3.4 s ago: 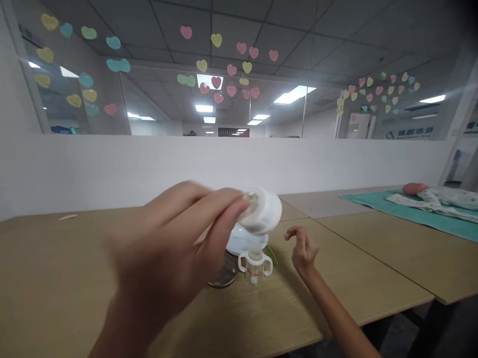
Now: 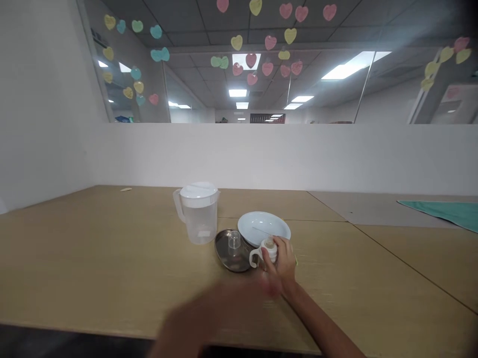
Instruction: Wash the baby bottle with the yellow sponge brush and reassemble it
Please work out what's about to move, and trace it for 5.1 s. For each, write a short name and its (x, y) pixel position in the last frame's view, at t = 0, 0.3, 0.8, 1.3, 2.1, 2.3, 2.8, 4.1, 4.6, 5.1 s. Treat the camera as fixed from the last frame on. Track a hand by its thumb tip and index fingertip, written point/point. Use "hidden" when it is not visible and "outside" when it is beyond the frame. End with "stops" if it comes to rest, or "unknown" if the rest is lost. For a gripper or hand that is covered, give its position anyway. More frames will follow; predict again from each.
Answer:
right hand: (265, 251)/(270, 239) (265, 253)/(269, 240) (264, 250)/(267, 239) (266, 251)/(270, 237) (266, 247)/(265, 237) (265, 245)/(264, 237) (265, 249)/(265, 239) (270, 266)/(266, 260) (279, 257)/(279, 247) (270, 252)/(269, 234)

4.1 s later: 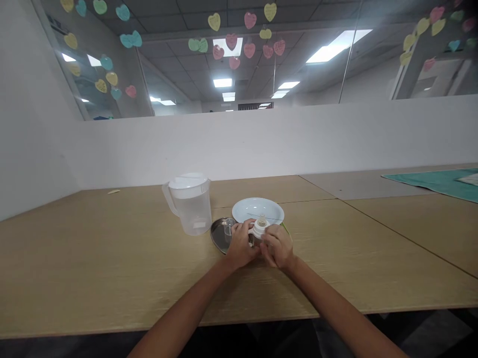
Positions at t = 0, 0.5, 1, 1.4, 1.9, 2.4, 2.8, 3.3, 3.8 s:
clear bottle cap: (227, 230) (227, 230) (227, 230) (227, 230) (226, 222) (224, 215) (254, 219) (259, 221) (258, 221)
left hand: (263, 247)/(257, 222) (264, 246)/(260, 222) (264, 246)/(262, 223) (263, 244)/(254, 216) (240, 224)/(233, 207) (232, 218)/(217, 204) (256, 232)/(251, 212) stops
right hand: (264, 244)/(260, 239) (273, 234)/(272, 225) (264, 232)/(262, 214) (258, 230)/(260, 224) (257, 232)/(260, 223) (253, 235)/(262, 219) (255, 233)/(269, 210) (253, 233)/(269, 209) (252, 232)/(262, 212)

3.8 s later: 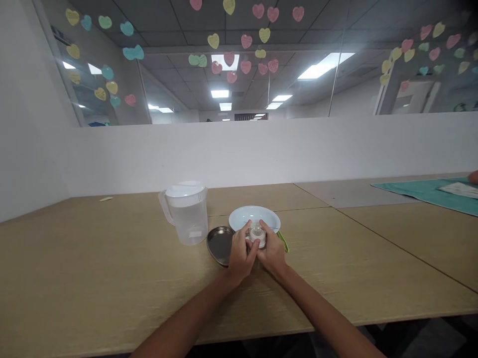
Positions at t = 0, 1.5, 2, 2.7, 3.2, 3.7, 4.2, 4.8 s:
white screw collar ring: (257, 237) (260, 246) (259, 247) (258, 244) (258, 243) (258, 241) (258, 240) (260, 238)
clear bottle cap: (256, 230) (282, 218) (263, 227) hidden hidden hidden hidden hidden
left hand: (256, 241)/(249, 223) (261, 261)/(261, 236) (261, 260)/(260, 238) (260, 256)/(260, 234) (259, 254)/(259, 234) (258, 254)/(259, 233) (258, 257)/(255, 228) (267, 255)/(252, 222)
right hand: (250, 241)/(259, 221) (278, 225)/(280, 214) (266, 233)/(259, 224) (263, 231)/(253, 232) (263, 229)/(254, 232) (264, 227)/(257, 235) (253, 245)/(258, 236) (262, 243)/(256, 237)

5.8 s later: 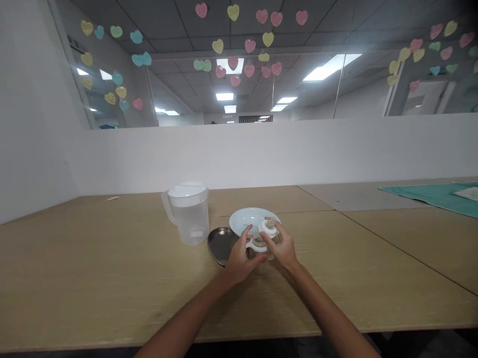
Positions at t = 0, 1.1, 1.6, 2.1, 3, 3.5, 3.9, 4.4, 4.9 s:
white screw collar ring: (269, 229) (275, 218) (253, 219) (257, 220) (265, 214) (271, 221) (269, 231) (262, 232) (262, 232)
clear silicone nipple: (270, 223) (280, 216) (255, 214) (257, 215) (259, 208) (244, 216) (244, 220) (245, 224) (245, 224)
left hand: (267, 256)/(254, 226) (266, 256)/(256, 231) (267, 261)/(261, 231) (252, 226)/(249, 212) (264, 205)/(264, 210) (245, 219)/(246, 215) (239, 203)/(240, 200) (163, 186)/(163, 186) (181, 181)/(181, 179)
right hand: (260, 234)/(263, 221) (272, 219)/(274, 212) (249, 217)/(248, 221) (252, 224)/(251, 215) (260, 219)/(262, 207) (265, 223)/(273, 216) (266, 231)/(268, 229) (277, 220)/(277, 220) (292, 221)/(290, 222)

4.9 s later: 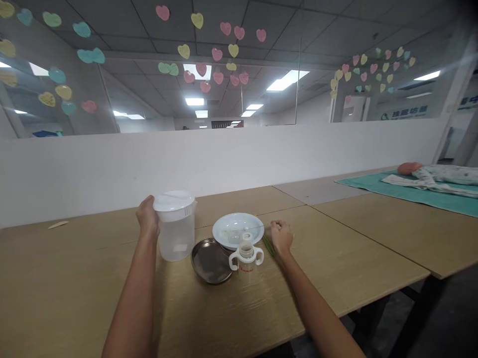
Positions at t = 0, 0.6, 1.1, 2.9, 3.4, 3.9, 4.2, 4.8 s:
translucent pitcher with white lid: (176, 226) (185, 219) (194, 213) (175, 225) stops
yellow sponge brush with green handle: (267, 241) (267, 241) (267, 241) (264, 237) (263, 228) (267, 228) (270, 227) (274, 218)
bottle straw with white weighted tip: hidden hidden hidden hidden hidden hidden (244, 232) (240, 223)
left hand: (155, 197)/(154, 194) (204, 196)/(200, 186) (201, 189)/(196, 177) (151, 201)/(142, 201) (160, 193)/(148, 196) (246, 238)/(247, 243) (247, 240)/(246, 237) (242, 218)/(244, 216)
right hand: (275, 223)/(272, 224) (279, 228)/(276, 229) (275, 228)/(273, 229) (265, 238)/(266, 240) (264, 235)/(266, 238) (266, 233)/(268, 236) (271, 231)/(271, 233) (276, 224)/(275, 224)

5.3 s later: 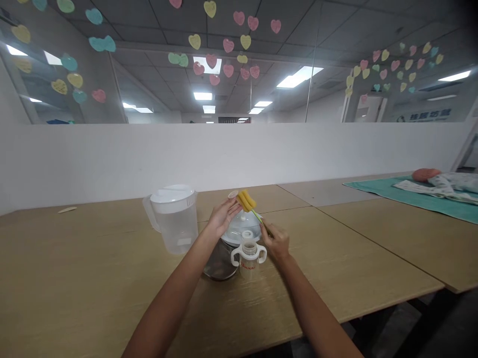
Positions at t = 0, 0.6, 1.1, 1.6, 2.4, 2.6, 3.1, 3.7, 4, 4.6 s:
clear silicone nipple: (231, 230) (231, 230) (231, 230) (231, 230) (231, 228) (232, 228) (232, 206) (221, 235) (216, 250) hidden
bottle straw with white weighted tip: (232, 202) (223, 200) (203, 251) (203, 261) (203, 261) (203, 261) (203, 261) (203, 261) (203, 261) hidden
left hand: (237, 200)/(238, 199) (221, 189)/(223, 189) (214, 238)/(211, 242) (221, 229)/(217, 230) (227, 231)/(231, 228) (226, 232)/(231, 228) (229, 210)/(236, 204) (211, 248)/(219, 248) (214, 250)/(220, 250) (238, 236)/(238, 228)

